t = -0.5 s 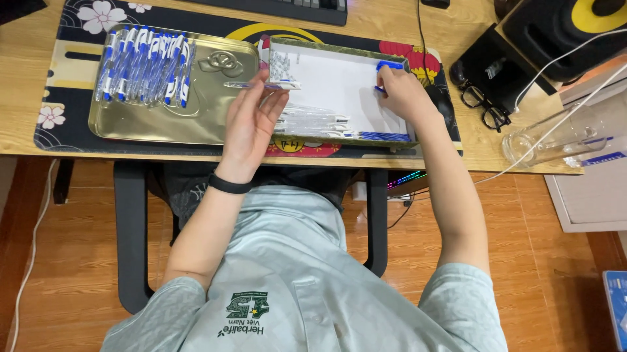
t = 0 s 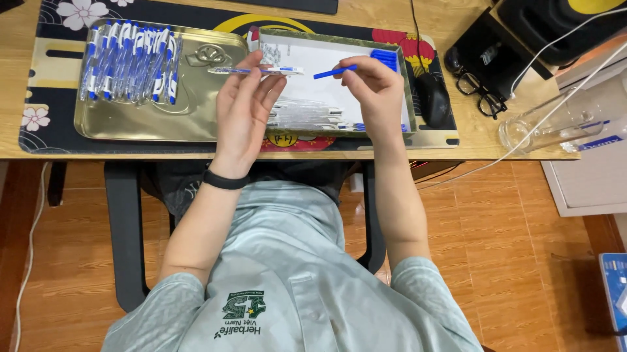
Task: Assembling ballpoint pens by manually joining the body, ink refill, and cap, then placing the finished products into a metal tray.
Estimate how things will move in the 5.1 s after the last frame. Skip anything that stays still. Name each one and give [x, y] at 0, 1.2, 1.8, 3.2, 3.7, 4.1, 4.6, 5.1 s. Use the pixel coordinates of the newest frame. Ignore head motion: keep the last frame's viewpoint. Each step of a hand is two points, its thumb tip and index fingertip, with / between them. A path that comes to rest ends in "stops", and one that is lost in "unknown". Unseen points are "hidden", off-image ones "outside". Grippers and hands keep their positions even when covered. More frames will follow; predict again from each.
clear ballpoint pen with blue refill: [256, 70] [264, 78] [266, 90] [186, 35] [181, 48] [181, 43] [175, 65] [175, 65]
clear empty pen barrel with white clip: hidden hidden hidden hidden hidden hidden [290, 99] [297, 89]
left hand: [257, 73]/[261, 57] [268, 80]/[275, 66] [284, 93]/[290, 78] [191, 54]/[190, 46] [175, 70]/[181, 64] [177, 66]/[188, 58] [225, 105]/[240, 95] [237, 106]/[246, 91]
right hand: [345, 72]/[342, 64] [312, 85]/[312, 87] [303, 105]/[308, 106] [369, 93]/[359, 93] [350, 95]/[341, 100] [312, 88]/[308, 86] [300, 100]/[300, 93] [305, 92]/[302, 84]

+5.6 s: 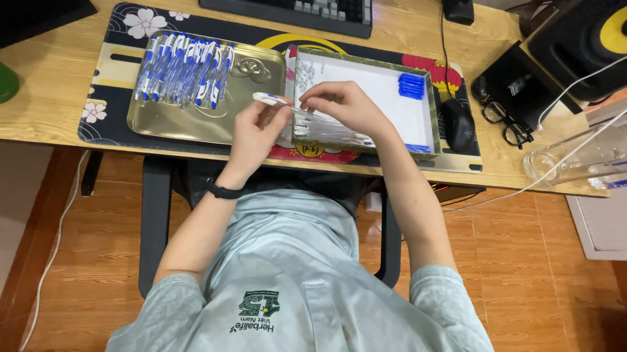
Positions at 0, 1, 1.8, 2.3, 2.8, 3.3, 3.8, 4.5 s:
clear empty pen barrel with white clip: [292, 109] [274, 99] [261, 93] [260, 122] [270, 133] [271, 135] [271, 137] [277, 136]
small metal pen spring: hidden hidden [335, 75] [344, 90] [316, 141] hidden hidden hidden
left hand: [288, 109]/[291, 98] [277, 123]/[272, 97] [262, 115]/[262, 96] [279, 127]/[272, 124] [287, 130]/[279, 133] [286, 131]/[277, 134] [287, 132]/[276, 135] [286, 136]/[286, 139]
right hand: [306, 102]/[301, 98] [328, 66]/[333, 76] [341, 76]/[332, 76] [349, 89]/[346, 86] [326, 139]/[324, 132] [324, 142]/[323, 137] [323, 143]/[323, 138] [318, 146]/[321, 145]

